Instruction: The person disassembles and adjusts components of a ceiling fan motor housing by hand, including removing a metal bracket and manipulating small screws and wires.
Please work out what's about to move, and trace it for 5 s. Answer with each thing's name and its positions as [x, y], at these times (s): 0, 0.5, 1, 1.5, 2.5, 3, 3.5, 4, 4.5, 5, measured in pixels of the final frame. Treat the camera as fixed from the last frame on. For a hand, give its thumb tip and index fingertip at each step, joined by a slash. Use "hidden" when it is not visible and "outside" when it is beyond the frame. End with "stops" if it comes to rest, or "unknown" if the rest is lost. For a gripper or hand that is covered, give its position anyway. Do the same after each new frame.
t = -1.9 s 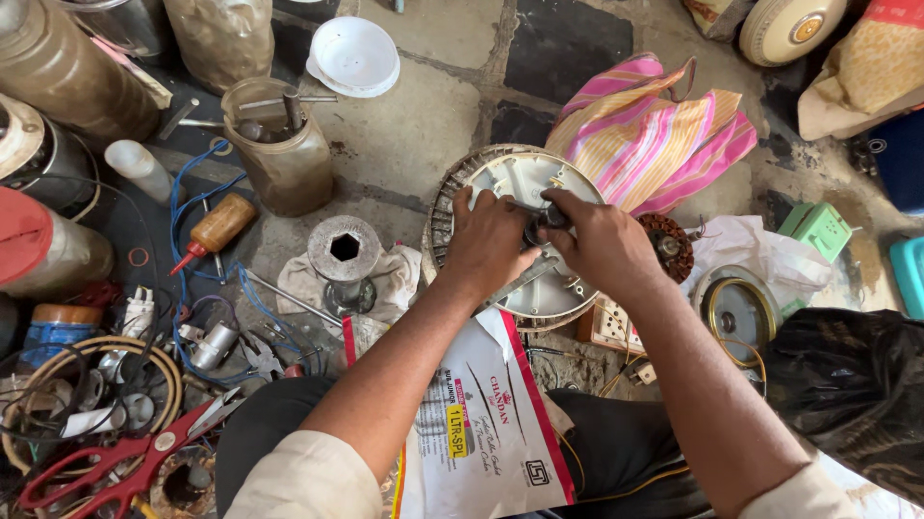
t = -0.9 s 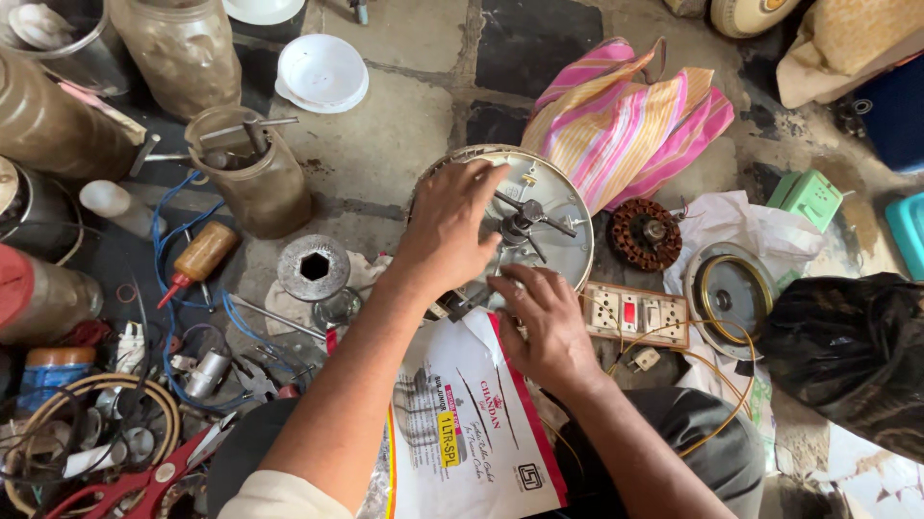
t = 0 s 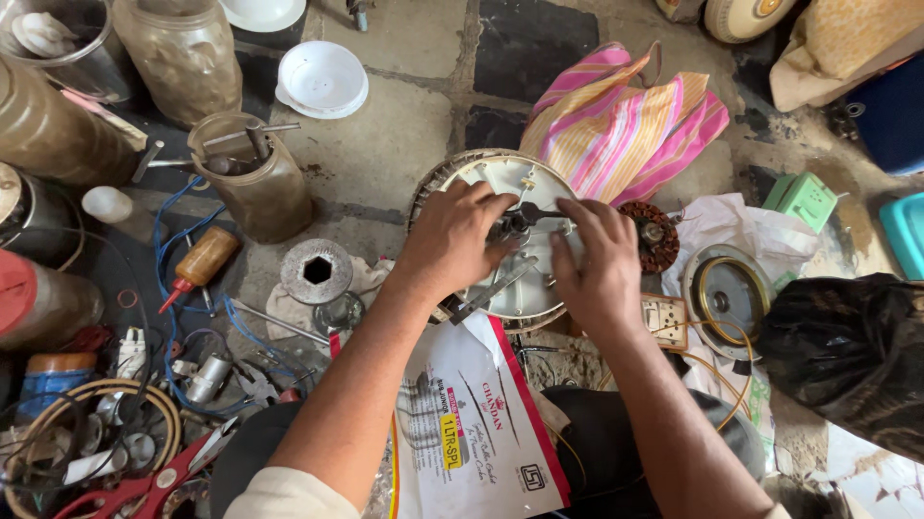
left hand: [510, 238]/[511, 198] [480, 229]/[486, 205] [529, 240]/[528, 197] [531, 241]/[531, 202] [529, 230]/[523, 203] [528, 233]/[532, 205] [529, 233]/[531, 205] [527, 231]/[527, 205] [530, 230]/[530, 202] [533, 237]/[535, 206]
right hand: [562, 238]/[565, 202] [558, 231]/[559, 201] [553, 231]/[549, 214] [539, 192]/[511, 191] [580, 281]/[570, 272] [571, 221]/[524, 171] [590, 262]/[573, 236] [583, 261]/[590, 202] [591, 265]/[576, 238] [601, 233]/[585, 190]

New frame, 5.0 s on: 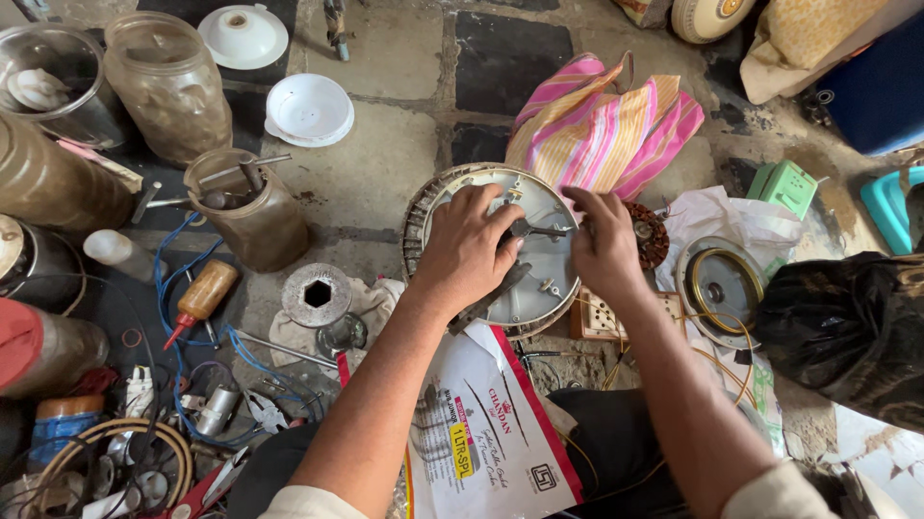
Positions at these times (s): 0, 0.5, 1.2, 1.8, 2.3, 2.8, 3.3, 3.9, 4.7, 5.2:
flat metal strip: [492, 294] [492, 294] [476, 306] [587, 215] [586, 200] [591, 204] [538, 251] [600, 209] [567, 209] [557, 211]
left hand: [518, 243]/[516, 213] [518, 240]/[518, 214] [519, 247]/[513, 195] [497, 231]/[509, 213] [516, 242]/[512, 202] [530, 245]/[521, 208] [520, 209]/[517, 213] [517, 250]/[510, 209] stops
right hand: [585, 231]/[564, 191] [569, 234]/[531, 193] [489, 315]/[495, 287] [569, 222]/[564, 239] [561, 212]/[557, 227] [591, 225]/[578, 227] [556, 293]/[556, 284] [567, 213]/[569, 218] [537, 220]/[546, 220] [532, 224]/[542, 223]

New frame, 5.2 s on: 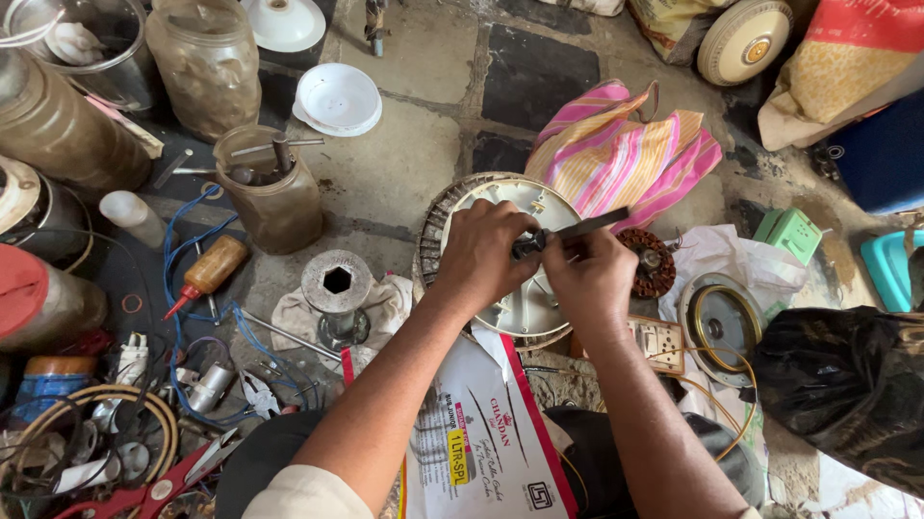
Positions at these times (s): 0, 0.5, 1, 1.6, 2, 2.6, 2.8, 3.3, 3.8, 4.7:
T-handle metal puller tool: [534, 241] [544, 240] [533, 241] [534, 246] [527, 244] [521, 265] [521, 265] [521, 265] [532, 244] [537, 230]
flat metal strip: [580, 228] [571, 238] [562, 234] hidden hidden [537, 232] [537, 232] [537, 232] [537, 232] [547, 217]
heavy steel cylinder: hidden hidden hidden hidden hidden hidden hidden [463, 353] [542, 412] [607, 223]
white and red printed plastic bag: [471, 437] [471, 437] [471, 437] [471, 437] [471, 437] [403, 424] [398, 391] [403, 437] [439, 366] [439, 366]
navy blue cloth: hidden hidden hidden hidden outside outside outside outside [458, 460] [458, 460]
thin yellow wire: [639, 501] [639, 501] [639, 501] [639, 501] [639, 501] [671, 456] [665, 479] stops
left hand: [538, 258]/[532, 227] [526, 257]/[534, 210] [521, 264]/[531, 211] [539, 257]/[538, 233] [532, 257]/[533, 224] [475, 490]/[489, 464] [406, 444]/[418, 433] outside/[476, 497] [527, 266]/[519, 202] [550, 235]/[540, 225]
right hand: [553, 237]/[562, 238] [577, 206]/[576, 201] [554, 240]/[563, 223] [552, 224]/[560, 222] [549, 220]/[556, 219] [580, 469]/[577, 449] [576, 500]/[570, 478] [489, 368]/[478, 344] [547, 432]/[565, 421] [604, 282]/[626, 257]

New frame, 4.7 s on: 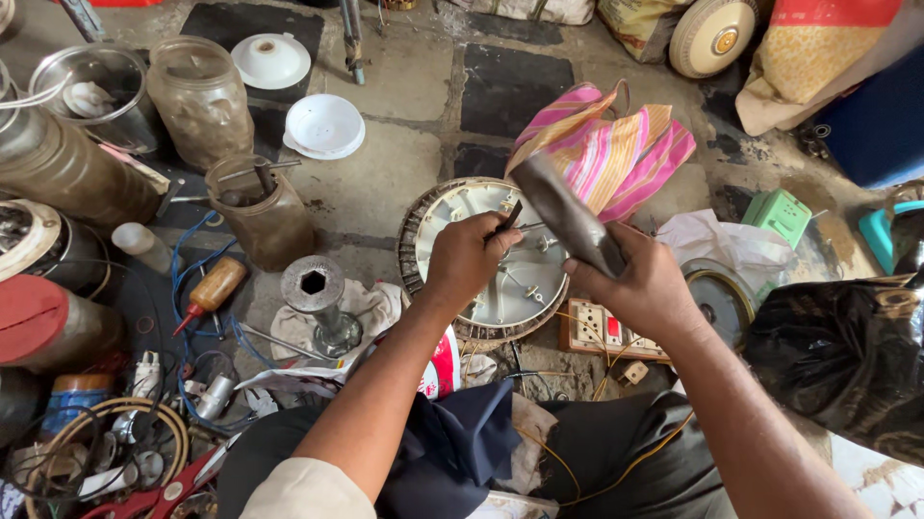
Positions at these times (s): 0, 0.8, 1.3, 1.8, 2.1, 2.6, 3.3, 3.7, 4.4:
heavy steel cylinder: [566, 216] [577, 215] [556, 234] [488, 369] [481, 370] [485, 378] stops
left hand: [520, 234]/[512, 226] [523, 236]/[511, 225] [522, 234]/[512, 225] [451, 228]/[452, 192] [500, 280]/[486, 240] [496, 269]/[479, 244] [494, 271]/[479, 241] [493, 276]/[478, 233] [494, 277]/[474, 233]
right hand: [571, 272]/[593, 247] [575, 273]/[596, 241] [569, 289]/[591, 257] [527, 395]/[517, 361] [505, 390]/[503, 352] [497, 257]/[509, 212] [509, 251]/[513, 234] [513, 261]/[552, 219] [510, 263]/[538, 215]

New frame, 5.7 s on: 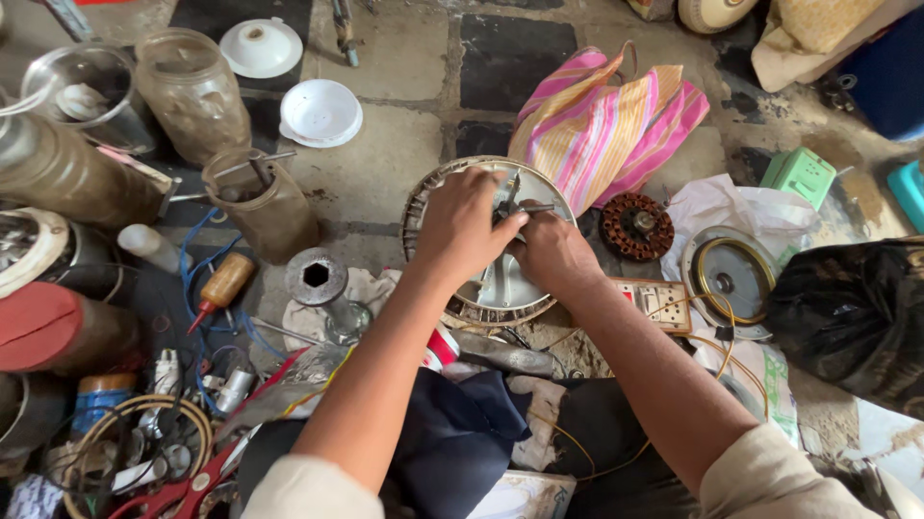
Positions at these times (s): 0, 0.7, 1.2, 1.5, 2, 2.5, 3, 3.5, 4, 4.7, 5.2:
flat metal strip: [514, 189] [508, 188] [515, 192] [514, 192] [506, 199] [511, 198] [529, 204] [520, 200] [524, 196] [528, 196] hidden
left hand: [520, 218]/[499, 176] [533, 203]/[513, 199] [533, 204]/[514, 197] [531, 201]/[511, 196] [499, 229]/[466, 170] [517, 265]/[499, 238] [505, 262]/[499, 240] [515, 250]/[507, 228] [514, 250]/[505, 229] [506, 247]/[504, 234] [521, 257]/[502, 231]
right hand: [513, 247]/[522, 225] [522, 246]/[527, 221] [531, 251]/[537, 242] [504, 266]/[515, 255] [524, 242]/[519, 196] [504, 234]/[514, 195] [497, 225]/[504, 210] [553, 203]/[565, 174] [541, 190]/[522, 198] [532, 188]/[506, 188] [539, 214]/[512, 186]

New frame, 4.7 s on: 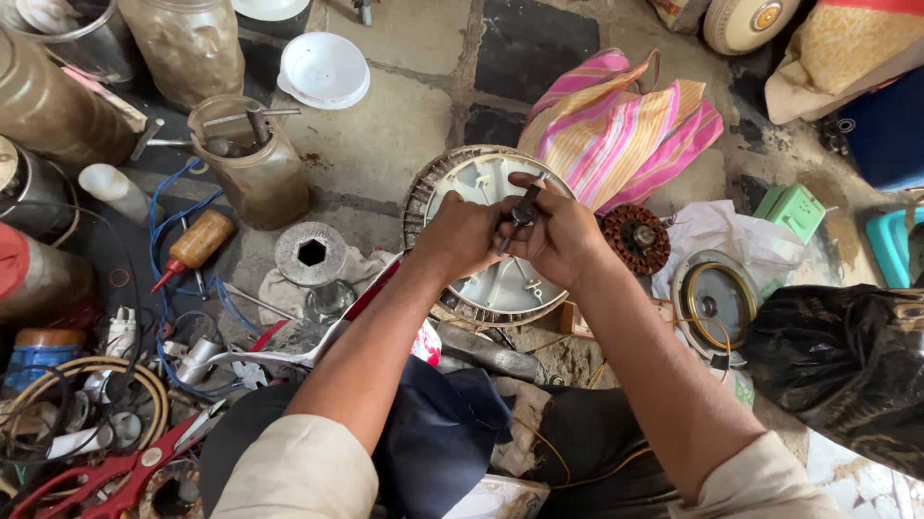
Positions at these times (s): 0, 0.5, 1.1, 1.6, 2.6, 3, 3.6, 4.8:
left hand: [503, 242]/[502, 228] [517, 254]/[501, 225] [516, 258]/[497, 224] [514, 252]/[504, 209] [513, 252]/[502, 229] [521, 238]/[501, 241] [501, 237]/[501, 206] [520, 240]/[507, 211]
right hand: [540, 186]/[513, 181] [546, 215]/[521, 181] [531, 243]/[506, 197] [598, 219]/[610, 185] [538, 179]/[508, 184] [540, 186]/[513, 176] [535, 246]/[534, 207] [528, 242]/[513, 191]

